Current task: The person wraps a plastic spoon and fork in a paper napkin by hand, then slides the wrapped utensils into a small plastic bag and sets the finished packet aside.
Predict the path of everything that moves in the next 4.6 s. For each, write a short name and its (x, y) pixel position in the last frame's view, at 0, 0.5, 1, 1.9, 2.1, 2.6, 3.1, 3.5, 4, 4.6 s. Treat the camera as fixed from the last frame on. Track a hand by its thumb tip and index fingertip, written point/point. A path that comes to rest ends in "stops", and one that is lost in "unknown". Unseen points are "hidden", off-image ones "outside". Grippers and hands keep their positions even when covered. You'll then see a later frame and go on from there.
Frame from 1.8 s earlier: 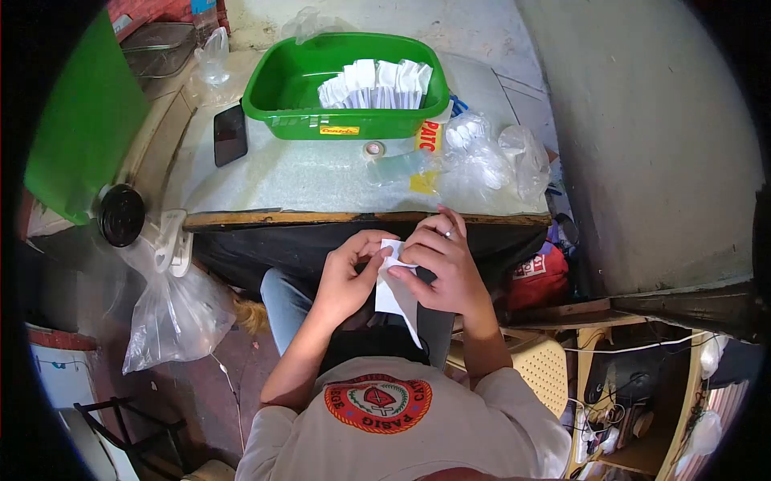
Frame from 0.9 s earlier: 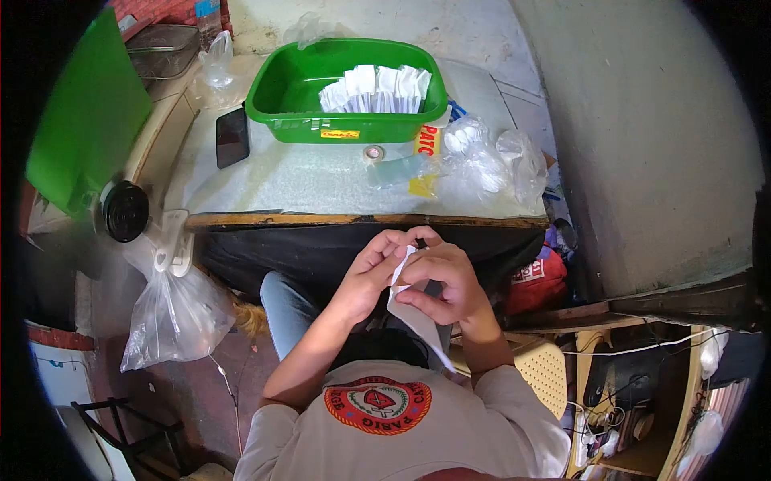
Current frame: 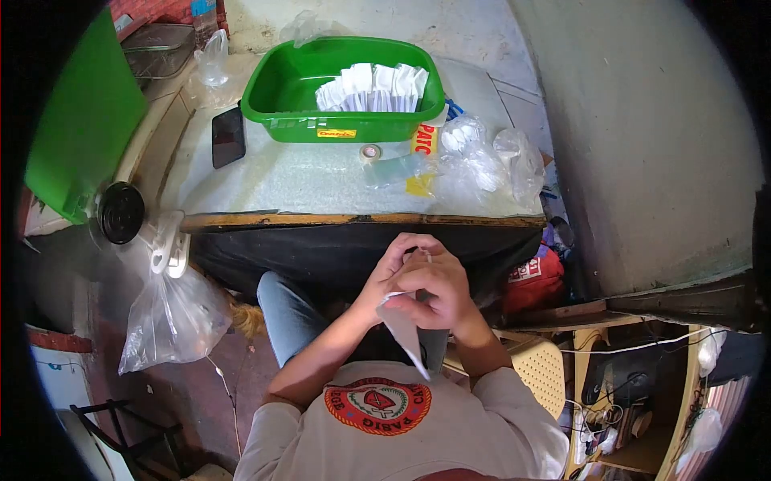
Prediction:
white paper napkin: (404, 327) (409, 274) (410, 271) (411, 279) (412, 275) (413, 273) (411, 269) (412, 270) (416, 279) (412, 277)
left hand: (422, 265)/(428, 247) (401, 245)/(404, 239) (400, 254)/(402, 248) (405, 252)/(408, 247) (401, 251)/(408, 245) (404, 253)/(410, 242) (403, 251)/(410, 241) (404, 250)/(410, 243) (407, 255)/(414, 244) (391, 251)/(395, 239)
right hand: (381, 305)/(393, 291) (411, 262)/(418, 252) (418, 258)/(426, 250) (419, 252)/(430, 248) (421, 251)/(430, 246) (414, 249)/(432, 249) (416, 247)/(433, 247) (415, 248)/(432, 248) (419, 250)/(433, 248) (430, 259)/(443, 255)

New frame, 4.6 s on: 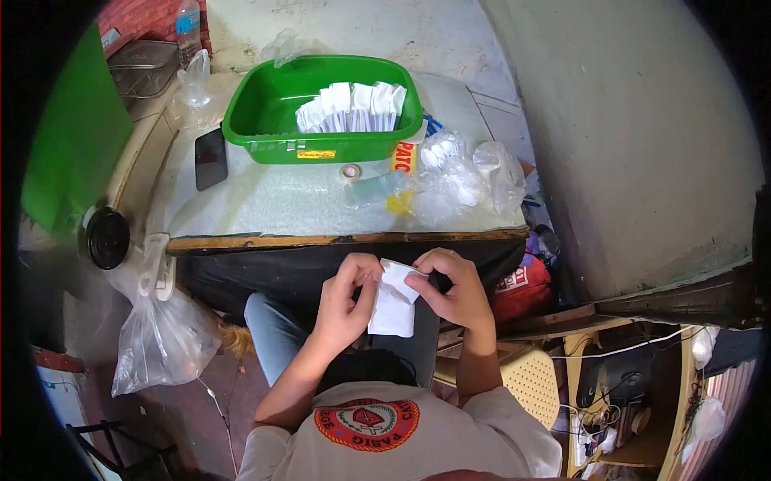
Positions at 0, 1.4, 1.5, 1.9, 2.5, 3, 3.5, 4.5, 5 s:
white paper napkin: (394, 297) (384, 272) (383, 274) (382, 269) (388, 265) (381, 259) (387, 275) (396, 287) (391, 286)
left hand: (372, 272)/(375, 260) (364, 260)/(367, 250) (359, 260)/(362, 252) (360, 258)/(370, 252) (367, 262)/(379, 252) (354, 253)/(362, 238) (364, 260)/(376, 246) (376, 270)/(367, 240) (375, 263)/(358, 238)
right hand: (410, 279)/(423, 274) (407, 302)/(420, 271) (406, 298)/(418, 269) (408, 298)/(422, 272) (422, 280)/(431, 267) (417, 282)/(434, 269) (422, 281)/(428, 265) (405, 258)/(400, 252) (400, 263)/(397, 255)

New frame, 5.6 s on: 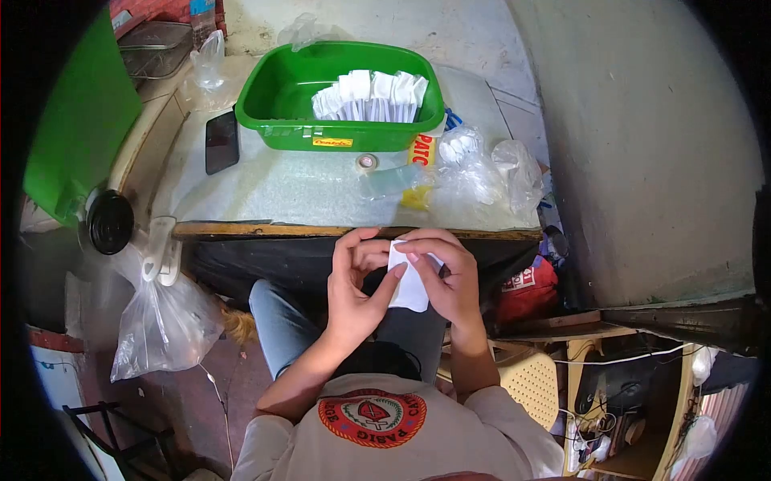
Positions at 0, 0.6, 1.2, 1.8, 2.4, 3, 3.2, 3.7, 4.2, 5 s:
white paper napkin: (411, 277) (432, 263) (435, 262) (449, 262) (453, 266) (459, 265) (462, 266) (460, 268) (450, 283) (448, 268)
left hand: (399, 268)/(376, 230) (401, 282)/(395, 275) (405, 280)/(394, 260) (400, 278)/(392, 266) (400, 281)/(388, 261) (405, 284)/(420, 279) (405, 284)/(429, 276) (412, 288)/(425, 275) (414, 292)/(443, 277) (418, 284)/(439, 259)
right hand: (412, 255)/(402, 248) (436, 248)/(453, 222) (438, 251)/(473, 220) (443, 256)/(495, 228) (446, 264)/(503, 239) (440, 262)/(497, 235) (440, 262)/(500, 239) (439, 264)/(495, 238) (453, 266)/(480, 239) (464, 249)/(477, 219)

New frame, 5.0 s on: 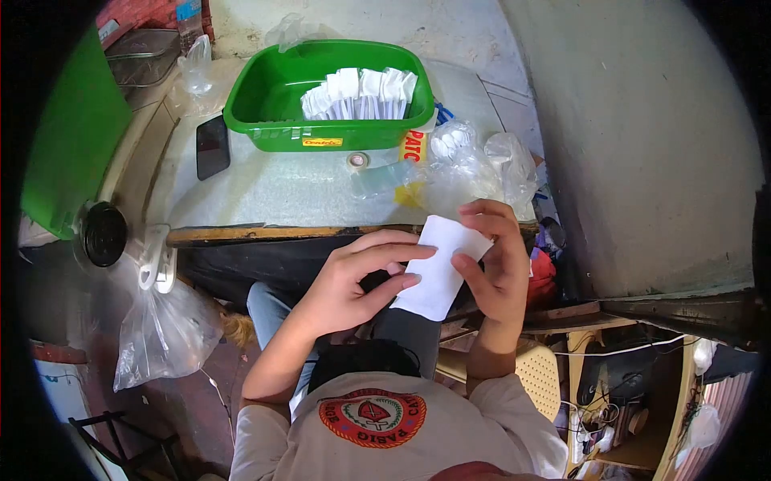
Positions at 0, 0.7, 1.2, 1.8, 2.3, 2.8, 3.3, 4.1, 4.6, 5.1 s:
white paper napkin: (440, 267) (408, 250) (391, 251) (400, 267) (400, 275) (405, 281) (410, 299) (403, 295) (401, 290) (406, 286)
left hand: (411, 284)/(430, 258) (381, 272)/(383, 238) (369, 268)/(362, 222) (376, 281)/(377, 242) (374, 286)/(376, 244) (378, 291)/(384, 251) (381, 303)/(397, 266) (376, 303)/(390, 259) (376, 299)/(386, 253) (380, 296)/(389, 249)
right hand: (456, 247)/(468, 216) (435, 243)/(439, 225) (416, 282)/(421, 256) (421, 267)/(422, 245) (420, 281)/(423, 244) (421, 282)/(420, 257) (419, 285)/(415, 271) (429, 287)/(424, 276) (426, 288)/(426, 250) (429, 289)/(420, 267)

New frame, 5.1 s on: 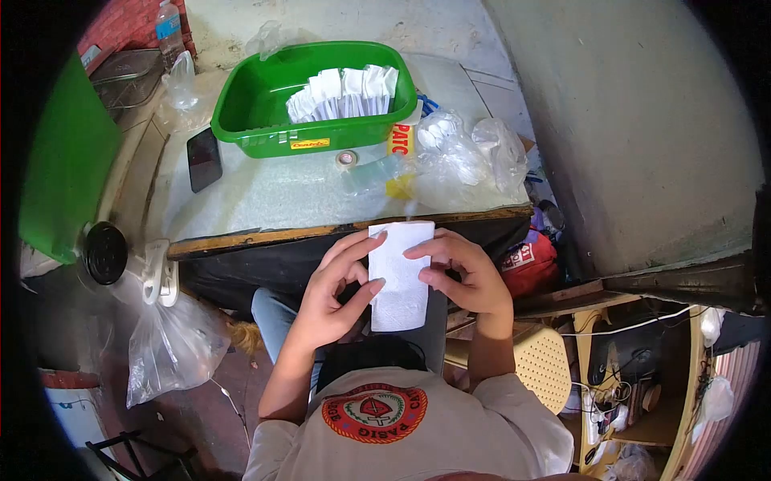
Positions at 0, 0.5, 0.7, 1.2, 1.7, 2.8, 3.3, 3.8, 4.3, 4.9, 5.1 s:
white paper napkin: (400, 275) (400, 269) (400, 267) (398, 254) (394, 249) (380, 234) (379, 235) (379, 237) (379, 234) stops
left hand: (375, 288)/(380, 240) (376, 280)/(377, 233) (376, 279)/(377, 232) (386, 293)/(375, 226) (378, 283)/(364, 217) (369, 263)/(348, 210) stops
right hand: (423, 277)/(412, 256) (427, 289)/(413, 268) (425, 295)/(411, 265) (429, 285)/(415, 247) (417, 301)/(409, 247) (400, 288)/(402, 234) (401, 283)/(404, 235) (393, 285)/(402, 237) (393, 277)/(398, 234) (391, 270)/(398, 229) (392, 269)/(396, 229)

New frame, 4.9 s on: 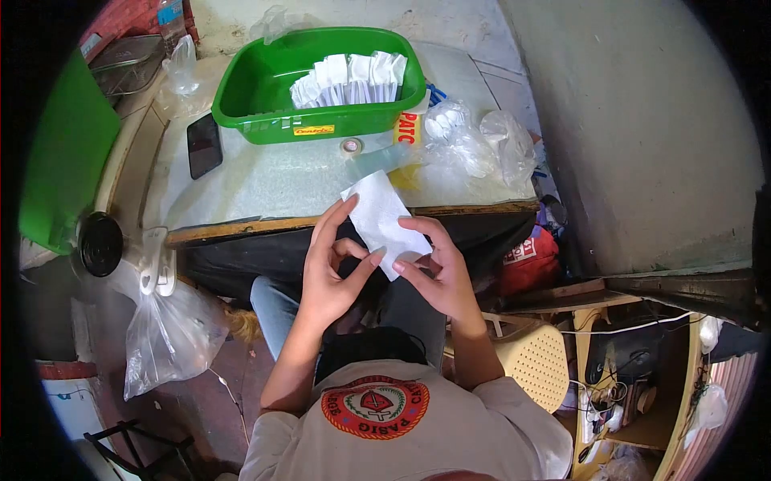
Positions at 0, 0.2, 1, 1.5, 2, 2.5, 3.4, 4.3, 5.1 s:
left hand: (376, 258)/(354, 201) (374, 257)/(354, 200) (372, 251)/(352, 201) (369, 243)/(345, 197) stops
right hand: (396, 264)/(404, 221) (397, 263)/(403, 222) (398, 269)/(402, 220) (400, 260)/(408, 219) (408, 255)/(411, 220) (409, 256)/(410, 221) (414, 245)/(411, 219) (422, 235)/(418, 221) (423, 232)/(413, 221)

